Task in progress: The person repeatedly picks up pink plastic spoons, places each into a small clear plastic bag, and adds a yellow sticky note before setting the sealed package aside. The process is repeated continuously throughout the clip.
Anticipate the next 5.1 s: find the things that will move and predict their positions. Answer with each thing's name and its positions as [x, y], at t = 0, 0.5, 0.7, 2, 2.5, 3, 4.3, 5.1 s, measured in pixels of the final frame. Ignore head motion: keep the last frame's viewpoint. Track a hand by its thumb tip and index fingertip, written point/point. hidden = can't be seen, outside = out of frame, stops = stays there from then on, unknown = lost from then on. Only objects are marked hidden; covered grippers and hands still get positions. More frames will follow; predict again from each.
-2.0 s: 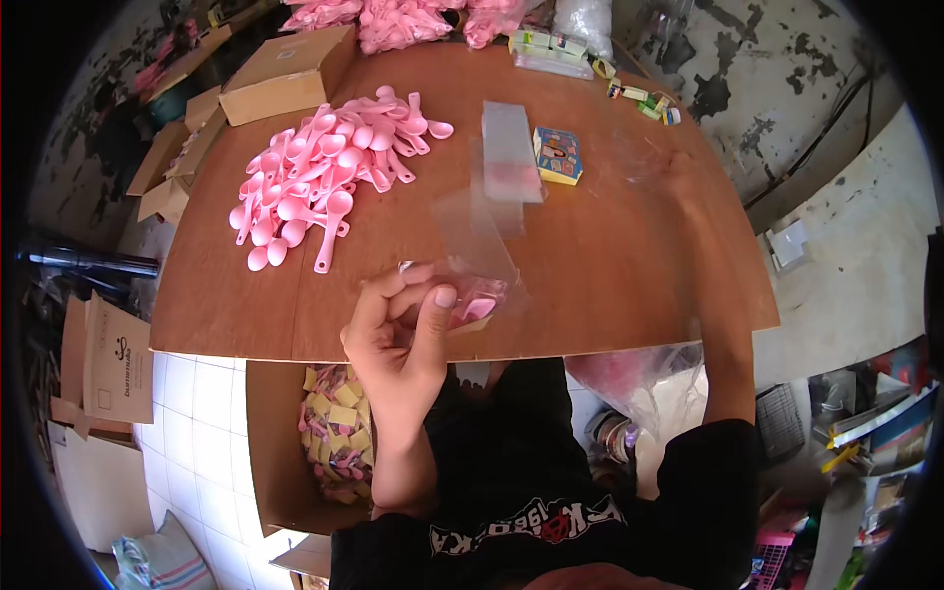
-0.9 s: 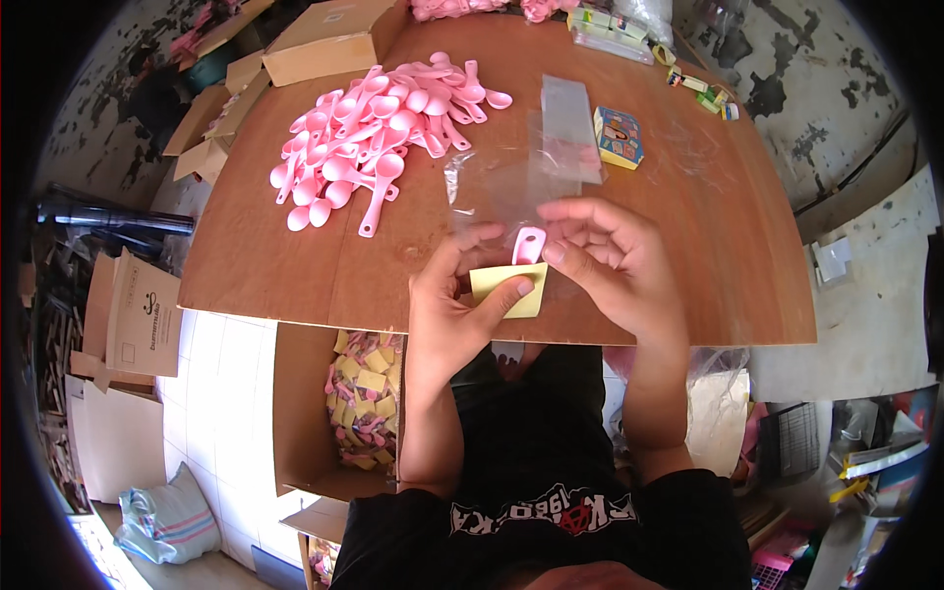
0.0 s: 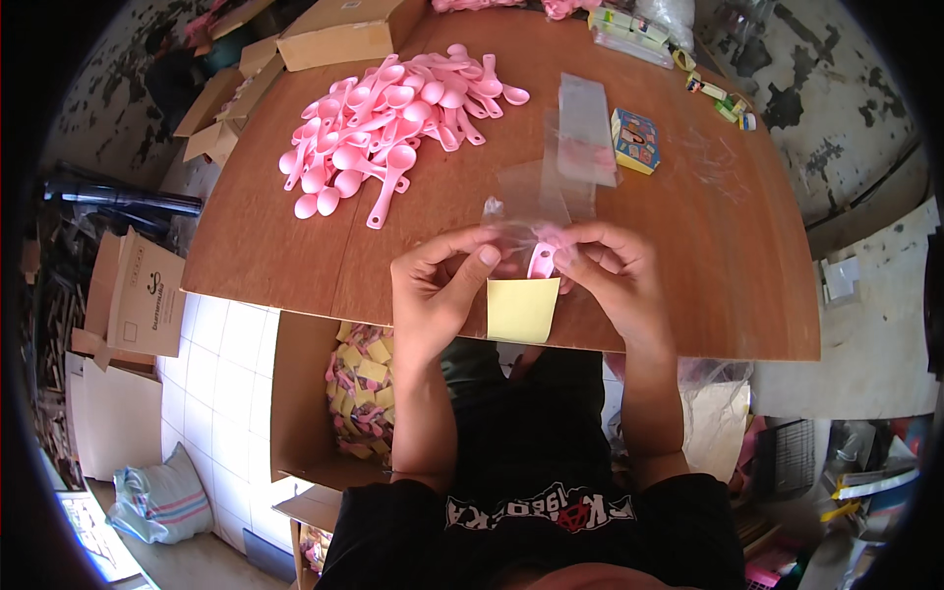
small clear plastic bag: [528, 192] [528, 192] [528, 192] [553, 235] [531, 265] [529, 244] [531, 219] [522, 241]
yellow card with printed front: [636, 139] [636, 139] [636, 139] [636, 139] [636, 139] [636, 139] [641, 139] [617, 173]
left hand: [490, 251]/[497, 231] [477, 260]/[495, 240] [474, 258]/[496, 243] [415, 402]/[405, 364] [525, 325]/[542, 294] [510, 238]/[498, 196] [512, 221]/[464, 152] [499, 232]/[473, 174]
right hand: [562, 254]/[550, 238] [565, 250]/[551, 244] [571, 252]/[551, 246] [592, 226]/[595, 214] [570, 287]/[572, 279] [642, 164]/[637, 143] [650, 156]/[645, 148] [676, 167]/[673, 147]

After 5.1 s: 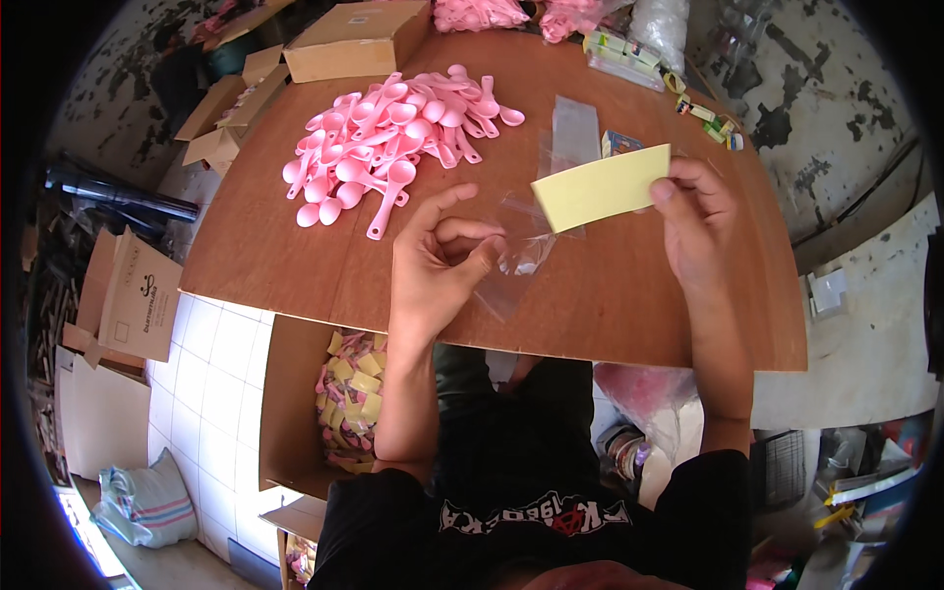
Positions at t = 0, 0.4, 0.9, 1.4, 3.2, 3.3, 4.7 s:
small clear plastic bag: [515, 254] [503, 274] [513, 283] [520, 280] [525, 267] [523, 268] [390, 254]
yellow card with printed front: [602, 187] [537, 206] [528, 257] [520, 276] [515, 292] [512, 293] [387, 281]
left hand: [493, 245]/[470, 190] [494, 243]/[485, 190] [520, 254]/[520, 217] [527, 266]/[523, 236] [543, 276]/[531, 231] [538, 277]/[526, 234] [409, 253]/[391, 222]
right hand: [659, 184]/[656, 165] [588, 188]/[581, 175] [562, 234]/[559, 223] [553, 261]/[549, 250] [557, 250]/[549, 235] [557, 240]/[549, 222] [453, 95]/[447, 90]

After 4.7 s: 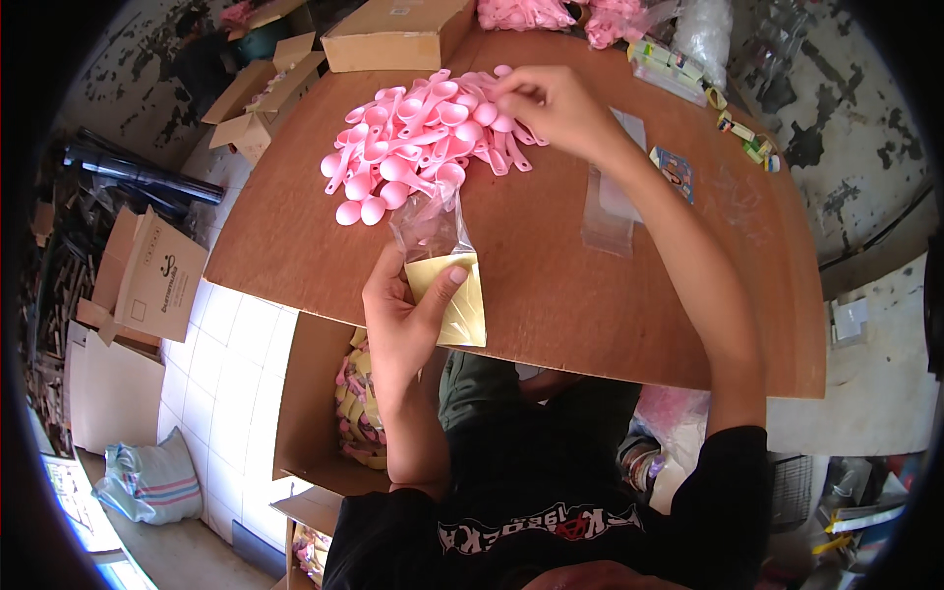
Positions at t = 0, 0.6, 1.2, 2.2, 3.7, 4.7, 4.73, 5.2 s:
small clear plastic bag: [441, 265] [553, 323] [570, 271] [516, 280] [524, 298] [538, 301] stops
yellow card with printed front: [447, 299] [539, 354] [557, 304] [515, 316] [512, 325] [526, 329] stops
pink plastic spoon: hidden [547, 100] [588, 196] [559, 266] [617, 202] [628, 168] [633, 165] [624, 198]
left hand: [462, 266]/[443, 232] [553, 336]/[549, 295] [580, 279]/[571, 234] [534, 290]/[517, 243] [530, 306]/[514, 264] [544, 313]/[530, 267] stops
right hand: [509, 102]/[503, 96] [544, 106]/[547, 96] [615, 208]/[590, 164] [573, 270]/[557, 256] [621, 197]/[599, 130] [614, 187]/[603, 179] [620, 179]/[607, 170] [611, 205]/[646, 114]

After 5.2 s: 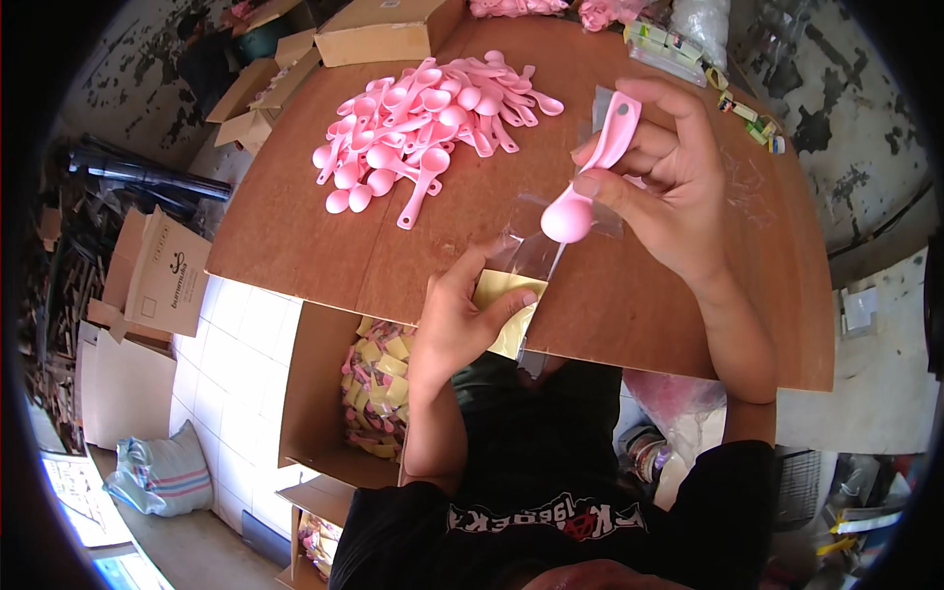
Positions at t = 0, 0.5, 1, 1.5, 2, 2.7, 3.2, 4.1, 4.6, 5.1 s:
small clear plastic bag: [519, 283] [516, 288] [524, 296] [527, 279] [599, 198] [547, 294] [553, 325] [508, 289] [552, 267] [552, 269]
yellow card with printed front: [509, 311] [510, 310] [518, 323] [527, 312] [568, 222] [537, 337] [535, 356] [505, 321] [543, 323] [544, 305]
pink plastic spoon: [596, 168] [550, 203] [554, 206] [537, 226] [621, 209] [553, 307] [551, 326] [514, 296] [576, 290] [570, 278]
left hand: [526, 293]/[512, 244] [535, 298]/[513, 239] [537, 297]/[525, 242] [548, 282]/[534, 216] [561, 278]/[521, 175] [528, 258]/[530, 226] [540, 298]/[544, 268] [470, 271]/[475, 250] [494, 302]/[444, 218] [570, 311]/[543, 232]
right hand: [581, 176]/[616, 79] [547, 204]/[572, 138] [549, 205]/[571, 142] [540, 216]/[555, 161] [637, 163]/[641, 145] [554, 229]/[549, 210] [582, 269]/[569, 255] [735, 192]/[734, 172] [578, 253]/[571, 230] [581, 243]/[581, 208]

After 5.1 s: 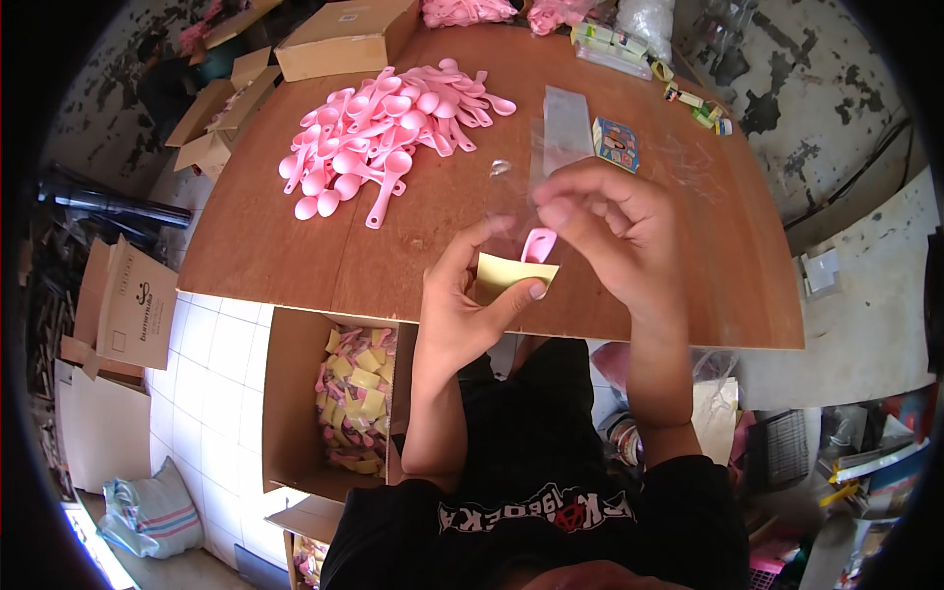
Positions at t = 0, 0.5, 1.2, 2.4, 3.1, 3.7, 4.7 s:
small clear plastic bag: [519, 243] [521, 254] [520, 276] [513, 292] [458, 373] hidden hidden
yellow card with printed front: [515, 277] [523, 297] [521, 304] [513, 309] [454, 389] hidden hidden
pink plastic spoon: [537, 251] [535, 252] [527, 255] [522, 265] [466, 344] hidden hidden
left hand: [539, 286]/[507, 215] [510, 256]/[498, 211] [492, 248]/[490, 231] [486, 260]/[488, 242] [445, 369]/[439, 325] [460, 428]/[479, 381] [514, 192]/[530, 162]
right hand: [545, 212]/[542, 183] [547, 229]/[539, 223] [539, 237]/[531, 225] [542, 275]/[532, 255] [563, 268]/[555, 239] [555, 193]/[557, 191] [561, 202]/[566, 196]

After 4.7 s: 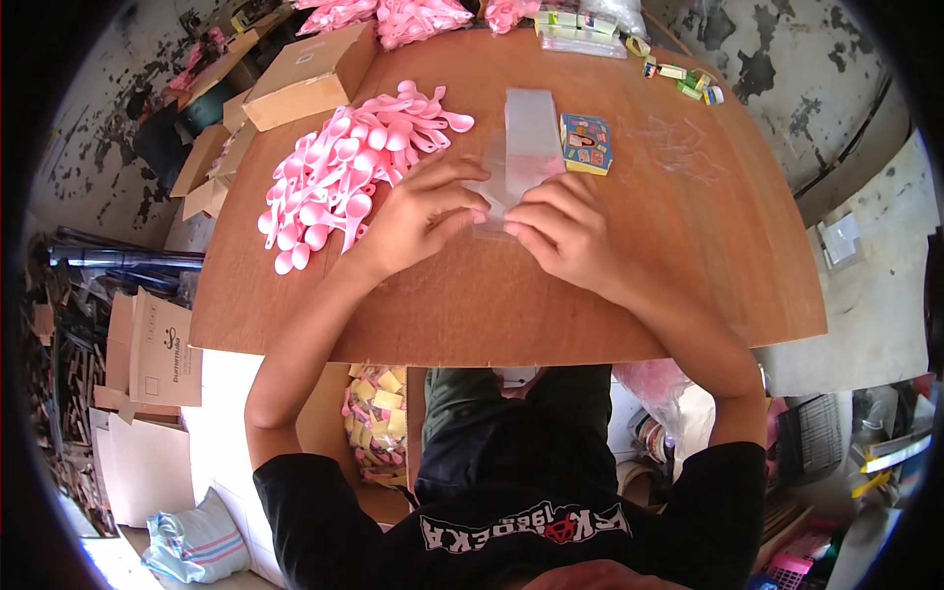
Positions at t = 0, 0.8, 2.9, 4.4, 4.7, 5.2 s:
small clear plastic bag: [501, 199] [478, 195] [456, 274] [393, 309] [396, 306] [427, 300]
yellow card with printed front: [586, 142] [581, 144] [497, 227] [392, 327] [394, 323] [425, 321]
pink plastic spoon: hidden hidden hidden [397, 173] [406, 155] [457, 191]
left hand: [472, 219]/[480, 185] [447, 194]/[443, 172] [462, 264]/[452, 230] [406, 303]/[387, 285] [409, 301]/[389, 285] [441, 305]/[411, 272]
right hand: [520, 222]/[522, 216] [565, 172]/[565, 148] [541, 183]/[533, 173] [401, 187]/[419, 186] [418, 151]/[422, 148] [491, 132]/[493, 105]

